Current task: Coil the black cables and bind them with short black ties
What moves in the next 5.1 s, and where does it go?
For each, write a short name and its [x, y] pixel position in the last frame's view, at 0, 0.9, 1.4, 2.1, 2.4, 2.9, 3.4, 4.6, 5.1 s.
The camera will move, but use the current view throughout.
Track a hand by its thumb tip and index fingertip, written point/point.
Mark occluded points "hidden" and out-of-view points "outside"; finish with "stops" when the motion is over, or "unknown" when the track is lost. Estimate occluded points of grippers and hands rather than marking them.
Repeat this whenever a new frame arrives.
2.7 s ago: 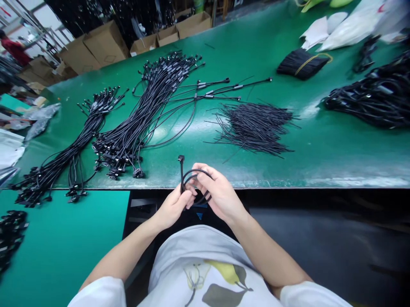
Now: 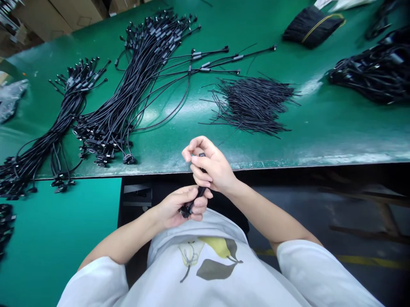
black cable: [196, 188] [200, 194] [191, 168] [193, 162] [195, 172] [195, 171] [191, 167] [204, 161] [224, 177]
short black tie: hidden hidden hidden [186, 161] hidden hidden hidden [224, 175] hidden
left hand: [200, 188]/[208, 195] [203, 195]/[195, 205] [194, 166]/[193, 178] [190, 163]/[198, 160] [194, 172]/[201, 175] [194, 178]/[203, 166] [187, 176]/[204, 172] [214, 157]/[210, 159] [233, 182]/[230, 175]
right hand: [189, 159]/[192, 151] [202, 196]/[208, 193] [273, 111]/[270, 106] [195, 170]/[192, 171] [195, 182]/[191, 178] [198, 174]/[202, 178] [193, 158]/[195, 167] [238, 180]/[232, 175] [238, 165]/[231, 150]

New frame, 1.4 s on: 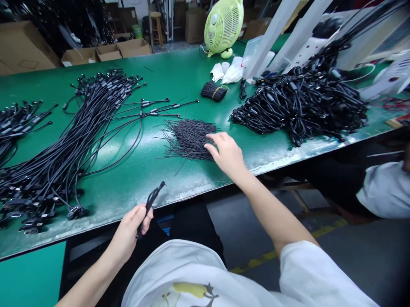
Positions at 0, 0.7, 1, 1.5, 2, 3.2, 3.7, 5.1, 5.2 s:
black cable: [149, 207] [151, 200] [154, 210] [154, 209] [146, 209] [158, 199] [178, 211] [179, 207] [177, 203]
short black tie: hidden [144, 201] hidden hidden hidden [178, 209] hidden hidden hidden
left hand: [150, 205]/[153, 217] [146, 203]/[156, 197] [152, 211]/[162, 212] [154, 217]/[162, 202] [142, 221]/[158, 211] [165, 193]/[164, 195] [185, 214]/[184, 206] [189, 217]/[187, 214] [184, 211]/[184, 209]
right hand: [203, 147]/[201, 143] [153, 209]/[151, 210] [154, 223]/[151, 218] [156, 213]/[162, 215] [146, 199]/[151, 207] [188, 212]/[184, 207] [186, 197]/[179, 184] [184, 183]/[167, 181] [184, 183]/[166, 177]

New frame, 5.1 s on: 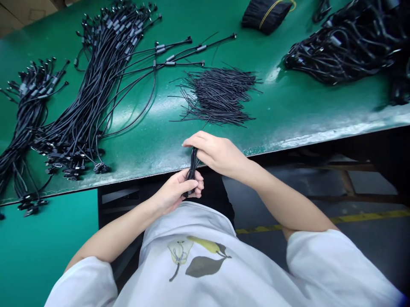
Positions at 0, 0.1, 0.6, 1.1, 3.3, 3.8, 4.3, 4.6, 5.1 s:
black cable: [192, 171] [190, 168] [165, 152] [189, 165] hidden hidden hidden hidden hidden
black cable: hidden hidden hidden hidden hidden hidden hidden [123, 131] [27, 82]
left hand: [202, 182]/[200, 180] [197, 176]/[197, 174] [165, 150]/[174, 154] [188, 171]/[189, 179] [200, 189]/[198, 182] [127, 188]/[131, 179] [76, 140]/[84, 140] [97, 182]/[111, 176] [48, 205]/[63, 212]
right hand: [200, 148]/[181, 145] [200, 147]/[179, 139] [175, 173]/[170, 166] [190, 175]/[181, 166] [218, 134]/[209, 133] [219, 138]/[210, 139] [204, 130]/[193, 133] [120, 110]/[121, 106] outside/[122, 12]

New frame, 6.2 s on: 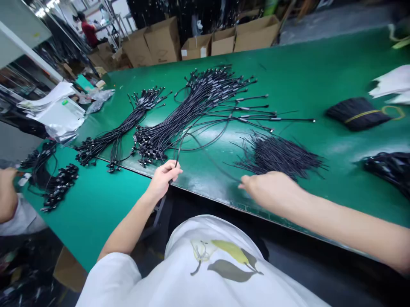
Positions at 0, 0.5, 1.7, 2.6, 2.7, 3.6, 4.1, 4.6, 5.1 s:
black cable: [197, 143] [201, 183] [211, 186] [211, 193] [218, 198] [228, 199] [222, 210] [221, 195] [233, 194]
left hand: [181, 169]/[177, 175] [179, 185]/[188, 188] [204, 188]/[206, 194] [218, 209]/[219, 214] [215, 207]/[221, 215] [228, 200]/[227, 212] [224, 209]/[217, 218] [223, 196]/[223, 203] [236, 194]/[234, 202]
right hand: [241, 185]/[251, 191] [235, 166]/[234, 165] [215, 179]/[213, 176] [208, 177]/[203, 178] [209, 175]/[205, 176] [221, 167]/[217, 174] [227, 212]/[223, 210] [296, 163]/[291, 159] [314, 161]/[306, 163]

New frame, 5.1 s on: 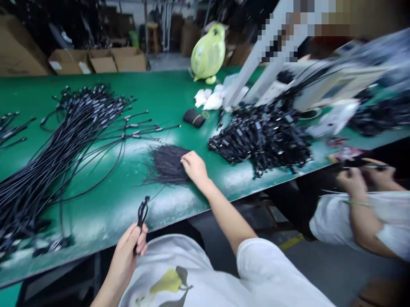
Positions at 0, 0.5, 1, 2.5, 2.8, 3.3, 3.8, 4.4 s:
black cable: [140, 223] [140, 224] [145, 218] [141, 209] [144, 207] [128, 212] [137, 214] [133, 209]
short black tie: hidden [197, 152] [192, 157] hidden hidden hidden hidden [144, 207]
left hand: [141, 224]/[146, 229] [140, 226]/[145, 231] [145, 221]/[147, 224] [139, 211]/[138, 198] [143, 212]/[142, 198] [116, 215]/[134, 212] [118, 217]/[131, 225] [139, 201]/[140, 194]
right hand: [185, 158]/[183, 160] [199, 154]/[197, 155] [194, 158]/[192, 160] [139, 219]/[140, 215] [146, 214]/[149, 215] [132, 201]/[138, 211] [134, 211]/[140, 211] [147, 204]/[155, 217]

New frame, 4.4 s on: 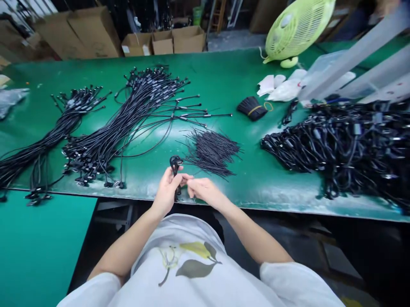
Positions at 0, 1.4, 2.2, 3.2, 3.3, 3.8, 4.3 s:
black cable: [176, 177] [176, 166] [176, 166] [175, 163] [175, 164] [182, 176] [182, 179]
left hand: [184, 172]/[183, 168] [175, 161]/[182, 160] [172, 156]/[180, 158] [173, 155]/[180, 156] [175, 156]/[182, 157] [190, 179]/[189, 185] [190, 181]/[189, 192]
right hand: [189, 177]/[192, 192] [176, 185]/[180, 169] [178, 188]/[178, 176] [189, 172]/[187, 172] [188, 171]/[187, 172] [194, 174]/[189, 176] [189, 167]/[180, 172]

